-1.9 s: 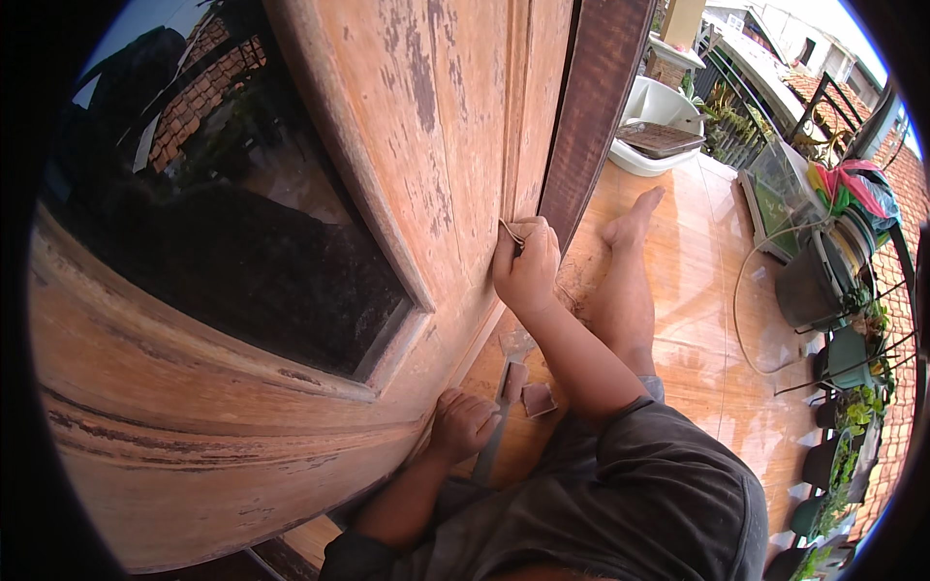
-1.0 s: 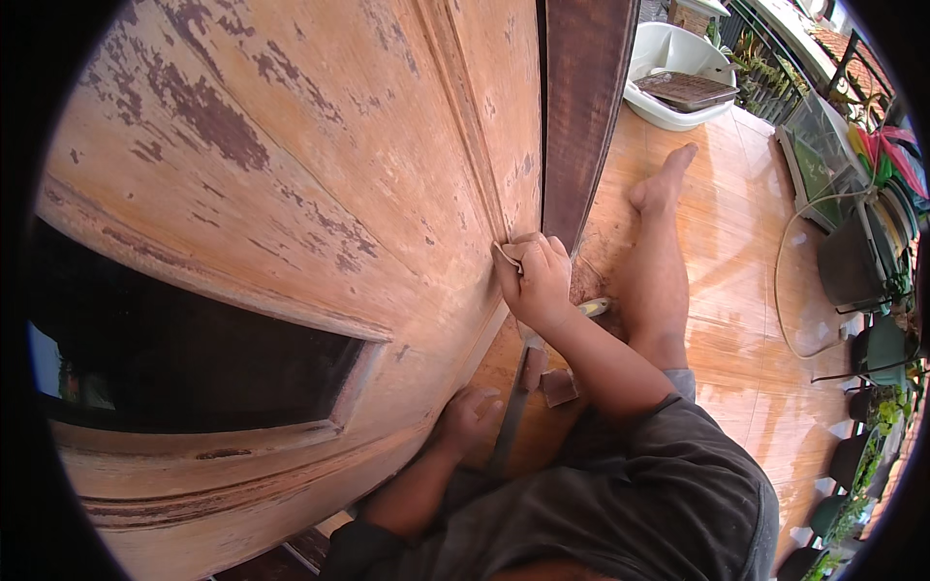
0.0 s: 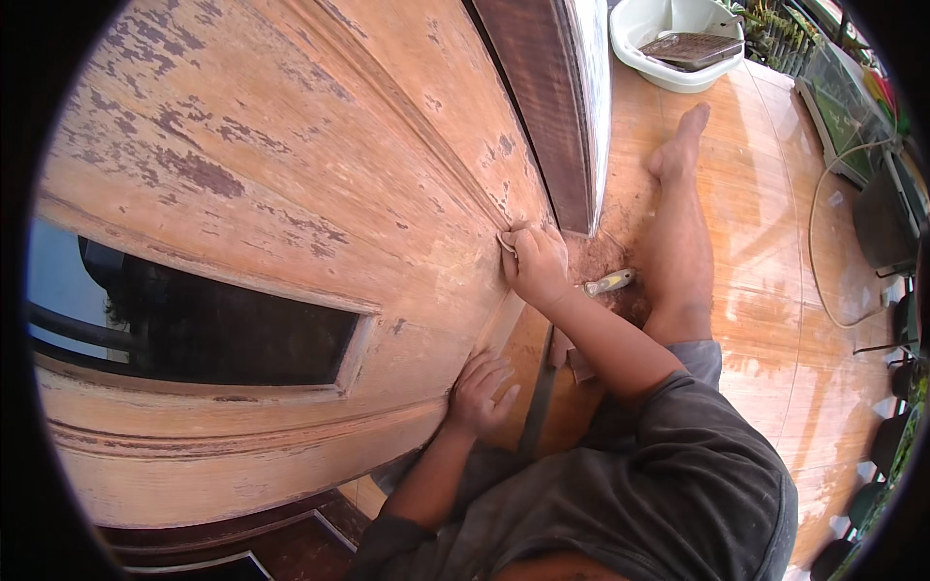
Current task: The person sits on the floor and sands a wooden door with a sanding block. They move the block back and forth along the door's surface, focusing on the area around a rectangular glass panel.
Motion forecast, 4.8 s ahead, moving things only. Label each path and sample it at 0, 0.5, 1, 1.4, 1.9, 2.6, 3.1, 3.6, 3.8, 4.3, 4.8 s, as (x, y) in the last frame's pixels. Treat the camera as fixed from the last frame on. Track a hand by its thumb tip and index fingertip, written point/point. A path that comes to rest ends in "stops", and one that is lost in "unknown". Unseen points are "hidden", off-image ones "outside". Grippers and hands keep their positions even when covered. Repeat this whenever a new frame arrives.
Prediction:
folded brown sandpaper pad: (507, 243) (506, 214) (496, 223) (502, 200) (504, 223) (473, 183) (476, 181) (482, 194) (505, 226) (502, 221) (513, 241)
right hand: (503, 243)/(506, 240) (505, 211)/(507, 209) (487, 213)/(493, 212) (486, 191)/(497, 195) (487, 205)/(496, 209) (465, 185)/(475, 188) (466, 180)/(478, 185) (472, 191)/(483, 194) (487, 208)/(496, 211) (482, 203)/(493, 210) (495, 220)/(502, 222)

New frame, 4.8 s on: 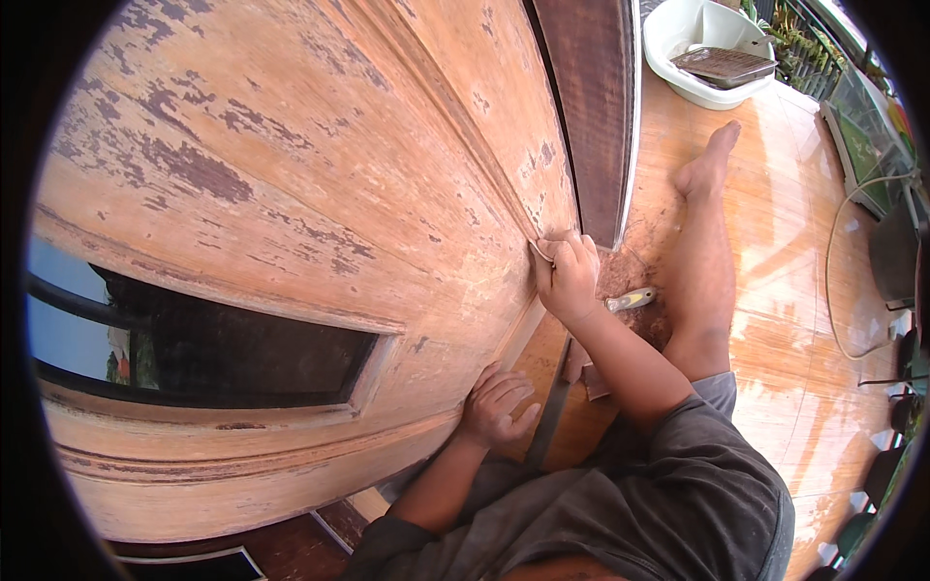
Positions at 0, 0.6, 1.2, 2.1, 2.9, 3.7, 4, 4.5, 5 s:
folded brown sandpaper pad: (542, 254) (525, 227) (544, 264) (543, 251) (538, 236) (552, 244) (522, 180) (535, 210) (530, 214)
right hand: (524, 230)/(533, 234) (521, 231)/(532, 233) (534, 248)/(543, 251) (530, 241)/(542, 244) (517, 238)/(545, 236) (525, 225)/(541, 231) (507, 190)/(527, 191) (517, 212)/(523, 212) (515, 218)/(521, 218)

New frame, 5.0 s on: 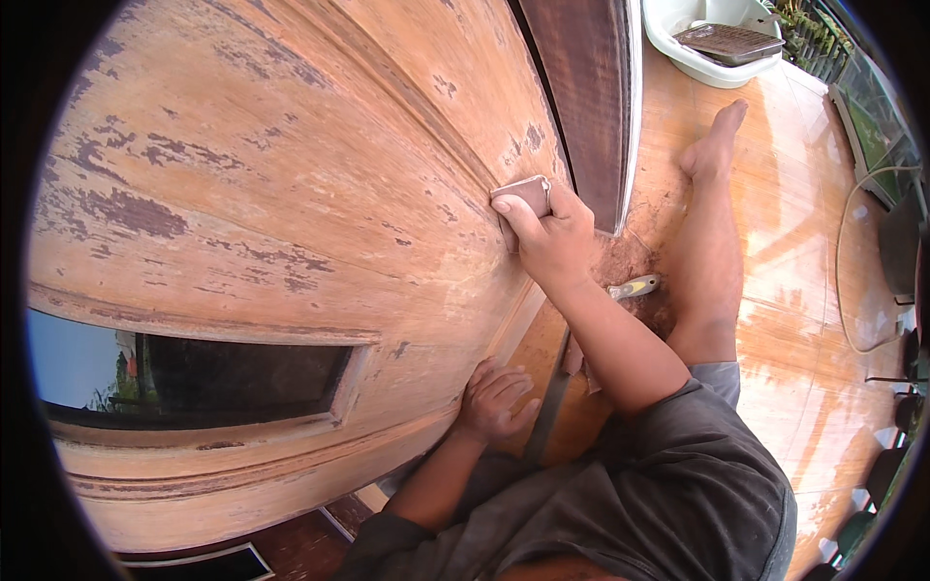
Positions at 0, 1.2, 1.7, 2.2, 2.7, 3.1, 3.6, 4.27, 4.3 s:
folded brown sandpaper pad: (523, 202) (555, 255) (504, 232) (513, 258) (513, 252) (508, 251) (526, 247) (533, 252) (540, 259)
right hand: (506, 206)/(513, 206) (538, 258)/(540, 261) (513, 241)/(507, 220) (517, 268)/(516, 240) (509, 262)/(510, 240) (509, 265)/(508, 234) (528, 259)/(525, 237) (535, 254)/(533, 244) (534, 255)/(532, 246)

